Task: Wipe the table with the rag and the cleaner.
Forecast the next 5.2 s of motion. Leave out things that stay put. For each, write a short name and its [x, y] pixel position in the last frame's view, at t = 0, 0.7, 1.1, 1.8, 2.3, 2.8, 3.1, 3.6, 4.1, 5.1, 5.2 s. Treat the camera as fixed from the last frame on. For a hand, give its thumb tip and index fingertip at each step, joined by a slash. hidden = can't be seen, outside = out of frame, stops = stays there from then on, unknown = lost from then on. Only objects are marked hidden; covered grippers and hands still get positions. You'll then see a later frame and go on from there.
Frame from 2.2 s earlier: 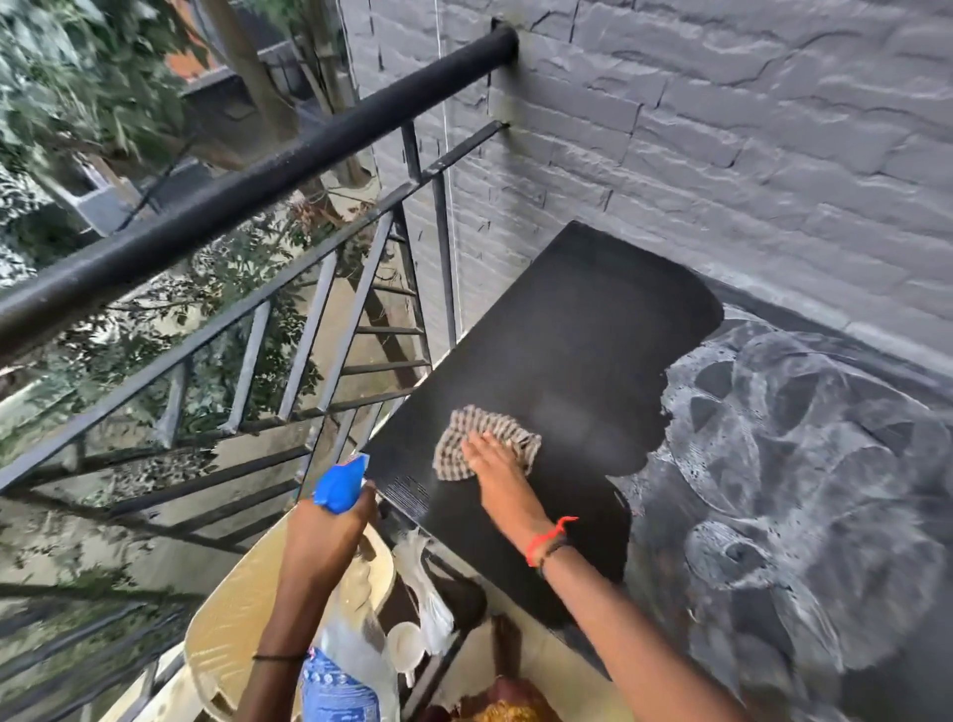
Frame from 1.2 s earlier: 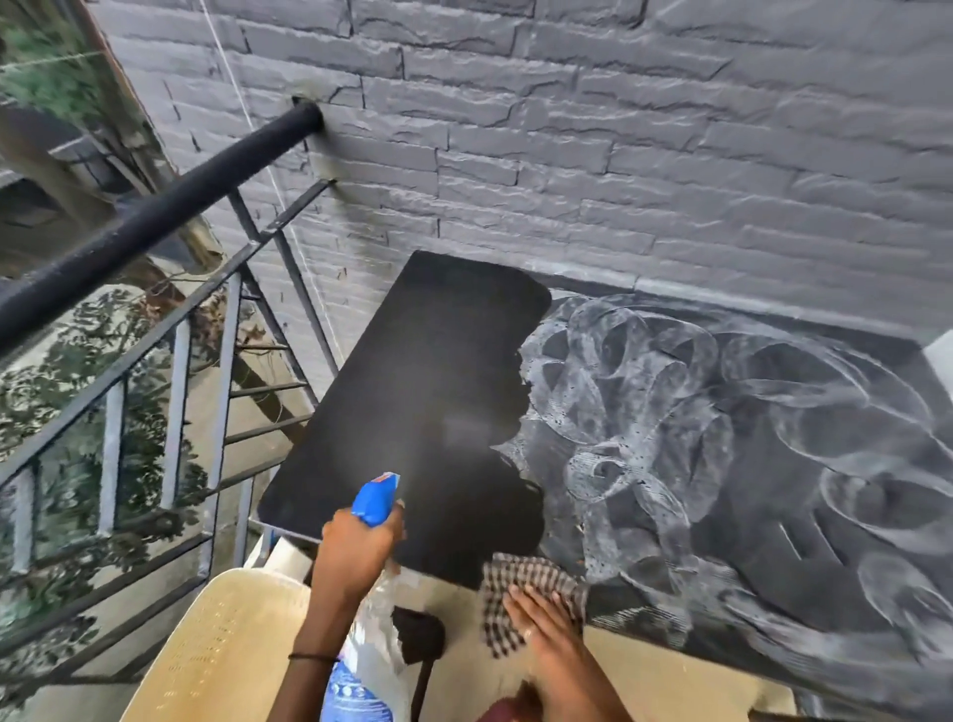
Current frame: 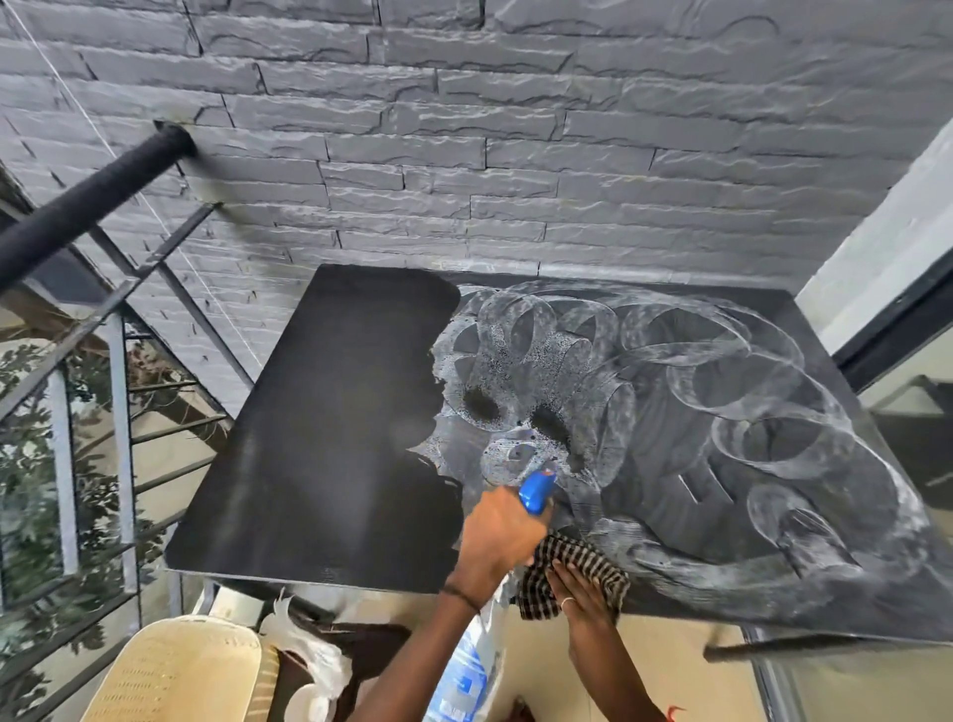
left hand: [549, 502]/[524, 522] [427, 572]/[415, 607] [403, 554]/[396, 590] [385, 482]/[386, 512] [379, 440]/[380, 467] [377, 414]/[381, 436] [380, 400]/[384, 422] [374, 380]/[373, 412] [364, 381]/[366, 402] [402, 336]/[404, 364] [399, 335]/[400, 359]
right hand: [574, 619]/[543, 572] [585, 594]/[553, 541] [465, 588]/[433, 553] [497, 501]/[469, 464] [590, 527]/[549, 483] [456, 539]/[418, 496] [555, 515]/[515, 486] [435, 468]/[401, 439] [569, 437]/[531, 408] [504, 379]/[483, 353] [472, 382]/[449, 356]

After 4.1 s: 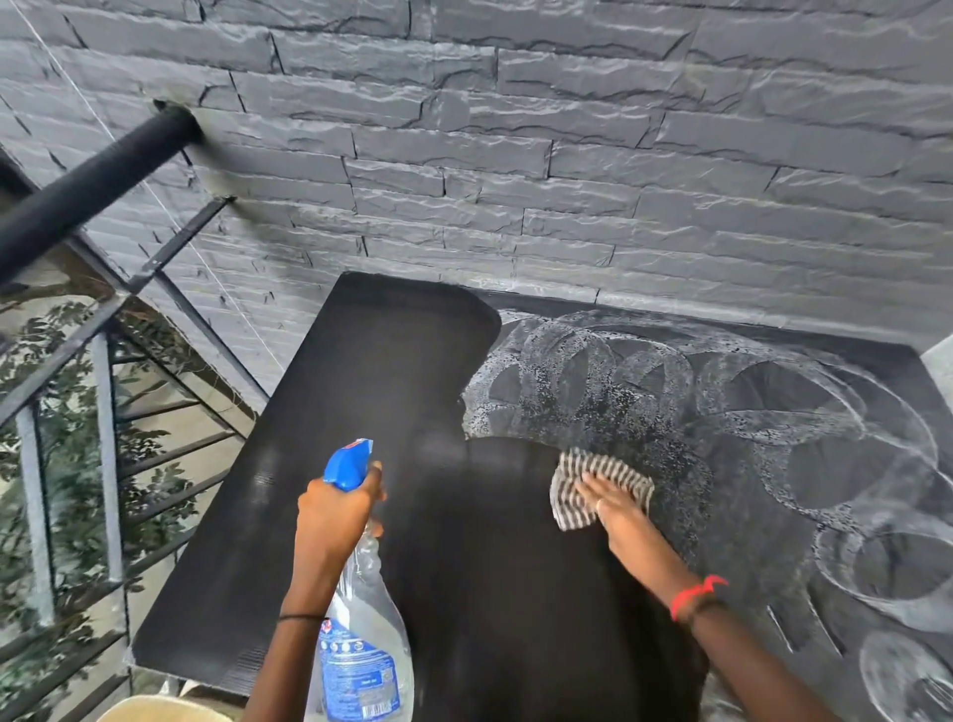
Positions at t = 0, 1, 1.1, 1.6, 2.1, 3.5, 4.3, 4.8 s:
left hand: [375, 465]/[377, 492] [427, 409]/[428, 442] [425, 402]/[423, 432] [471, 340]/[463, 369] [546, 304]/[528, 330] [429, 404]/[427, 432] [435, 352]/[437, 377] [425, 324]/[428, 347]
right hand: [623, 528]/[578, 483] [548, 443]/[524, 406] [508, 444]/[482, 408] [590, 550]/[555, 477] [579, 543]/[560, 482] [563, 410]/[547, 377] [601, 376]/[579, 343] [512, 462]/[474, 426]

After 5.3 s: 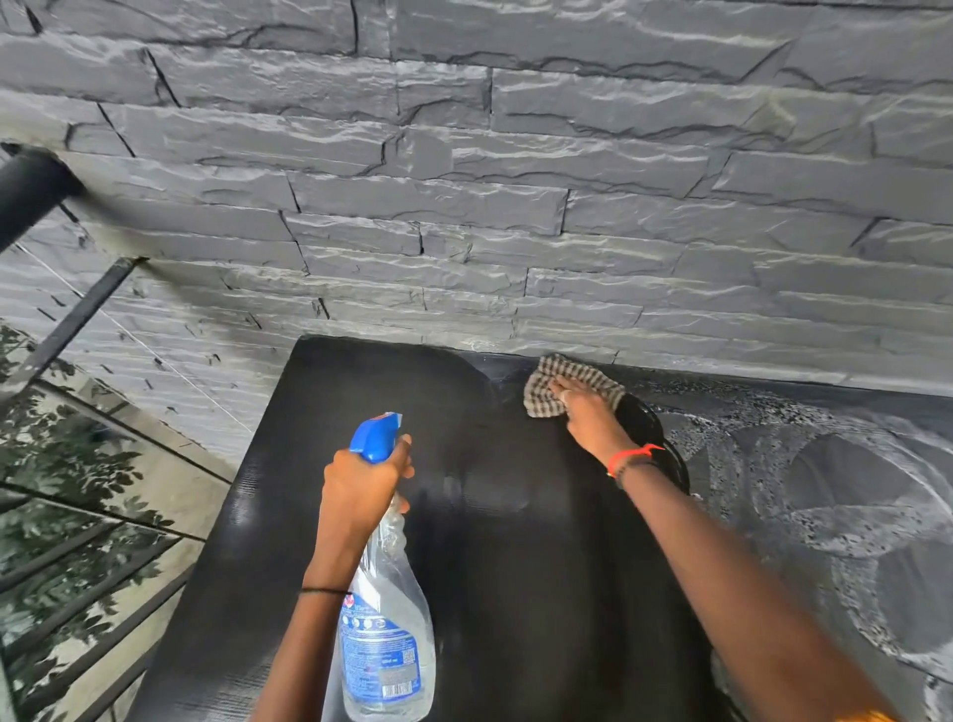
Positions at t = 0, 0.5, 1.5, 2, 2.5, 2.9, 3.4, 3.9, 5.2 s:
left hand: [403, 437]/[404, 466] [370, 413]/[374, 441] [382, 413]/[382, 430] [423, 419]/[422, 447] [443, 445]/[442, 473] [446, 469]/[448, 503] [463, 504]/[464, 541] [477, 605]/[482, 650] outside
right hand: [582, 413]/[553, 378] [552, 545]/[496, 506] [579, 401]/[553, 362] [675, 420]/[656, 397] [714, 537]/[661, 477] [583, 453]/[552, 424] [728, 635]/[662, 569] outside outside

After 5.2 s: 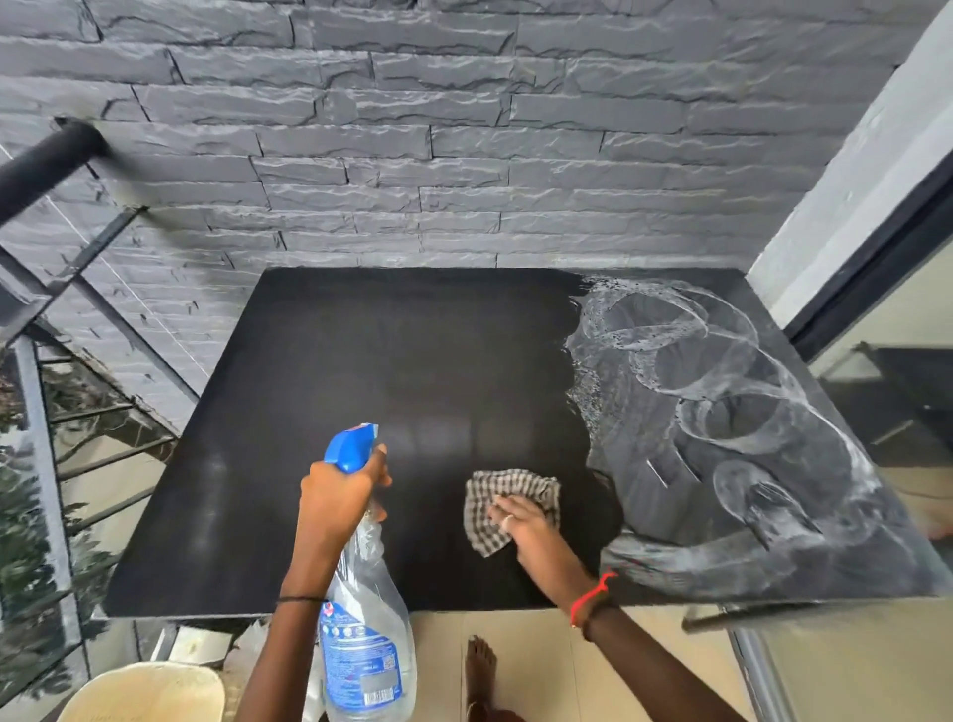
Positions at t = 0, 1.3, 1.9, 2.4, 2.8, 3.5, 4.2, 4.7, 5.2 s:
left hand: [379, 447]/[383, 476] [680, 442]/[667, 477] [684, 549]/[639, 575] [706, 589]/[676, 622] [638, 546]/[615, 583] [599, 486]/[587, 519] [568, 427]/[572, 459] [556, 375]/[555, 398] [542, 337]/[540, 359]
right hand: [532, 556]/[495, 519] [673, 633]/[640, 588] [679, 639]/[636, 609] [708, 647]/[656, 604] [688, 540]/[658, 506] [709, 518]/[671, 479] [736, 524]/[684, 495] [644, 530]/[600, 510] [643, 424]/[610, 405]

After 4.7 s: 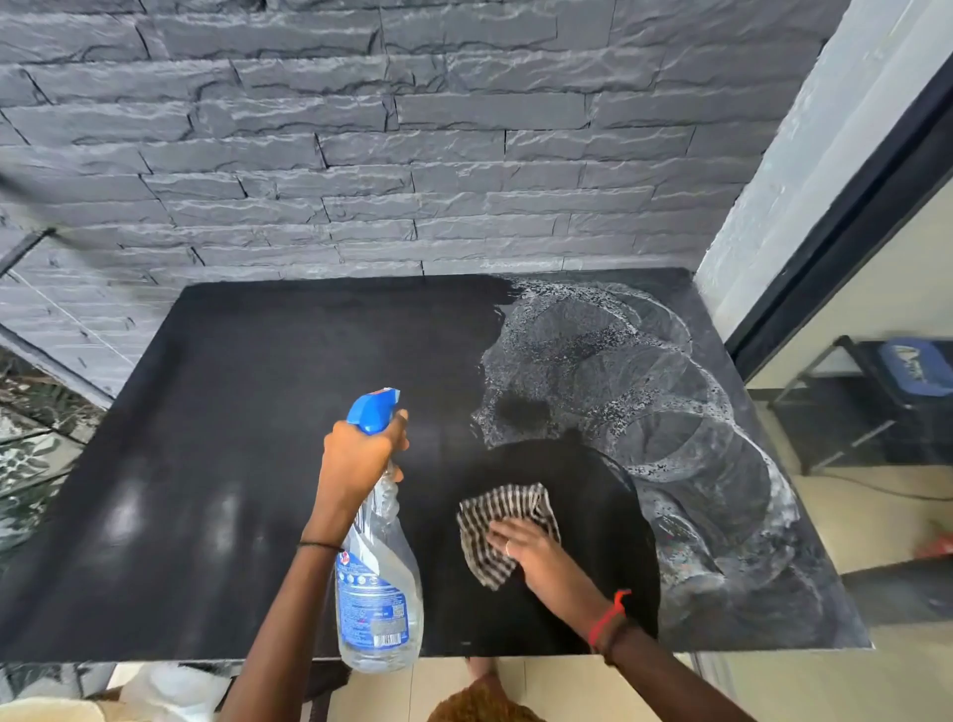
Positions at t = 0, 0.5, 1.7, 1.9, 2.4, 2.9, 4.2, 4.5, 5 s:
left hand: [402, 414]/[399, 439] [401, 368]/[398, 392] [454, 328]/[449, 353] [474, 324]/[468, 347] [528, 260]/[515, 286] [529, 314]/[524, 337] [450, 330]/[453, 348] [437, 319]/[441, 340] [427, 276]/[430, 292]
right hand: [526, 567]/[486, 544] [546, 448]/[518, 426] [554, 464]/[522, 453] [604, 442]/[569, 424] [603, 454]/[569, 426] [598, 440]/[570, 422] [599, 389]/[560, 372] [550, 307]/[536, 308] [579, 359]/[542, 346]

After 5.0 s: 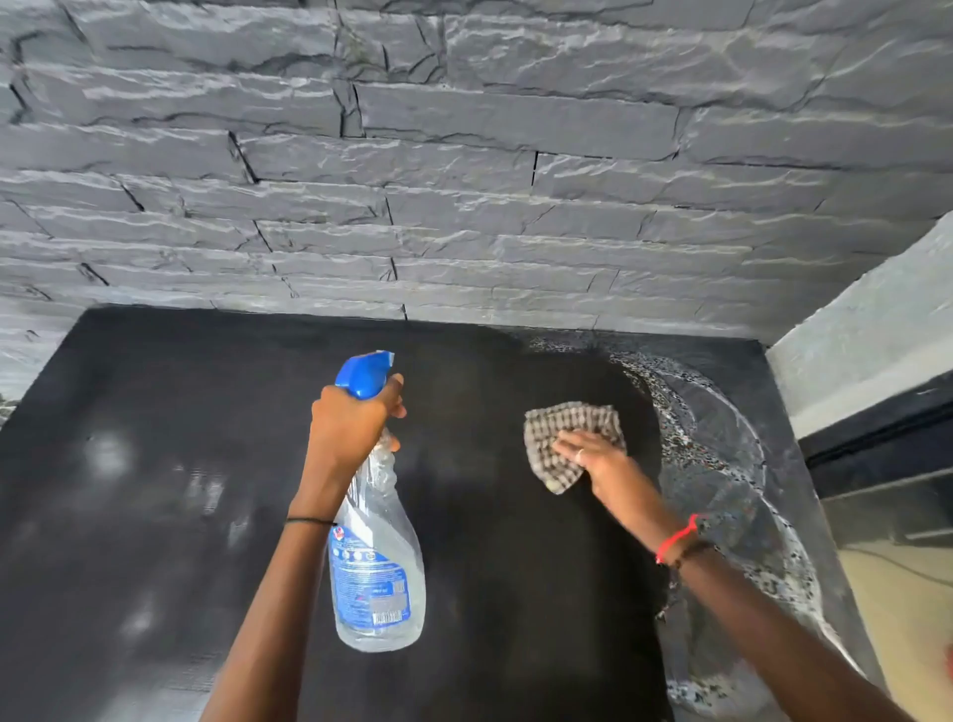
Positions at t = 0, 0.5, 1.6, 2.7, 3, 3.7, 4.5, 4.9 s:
left hand: [395, 377]/[396, 405] [386, 379]/[386, 406] [406, 396]/[408, 425] [636, 393]/[622, 417] [721, 394]/[709, 416] [690, 535]/[672, 573] [603, 534]/[591, 556] [603, 512]/[595, 534]
right hand: [606, 478]/[557, 447] [463, 372]/[441, 366] [501, 463]/[473, 433] [683, 648]/[631, 608] [685, 659]/[631, 611] [701, 602]/[655, 547] [810, 596]/[749, 528] [678, 473]/[653, 460]

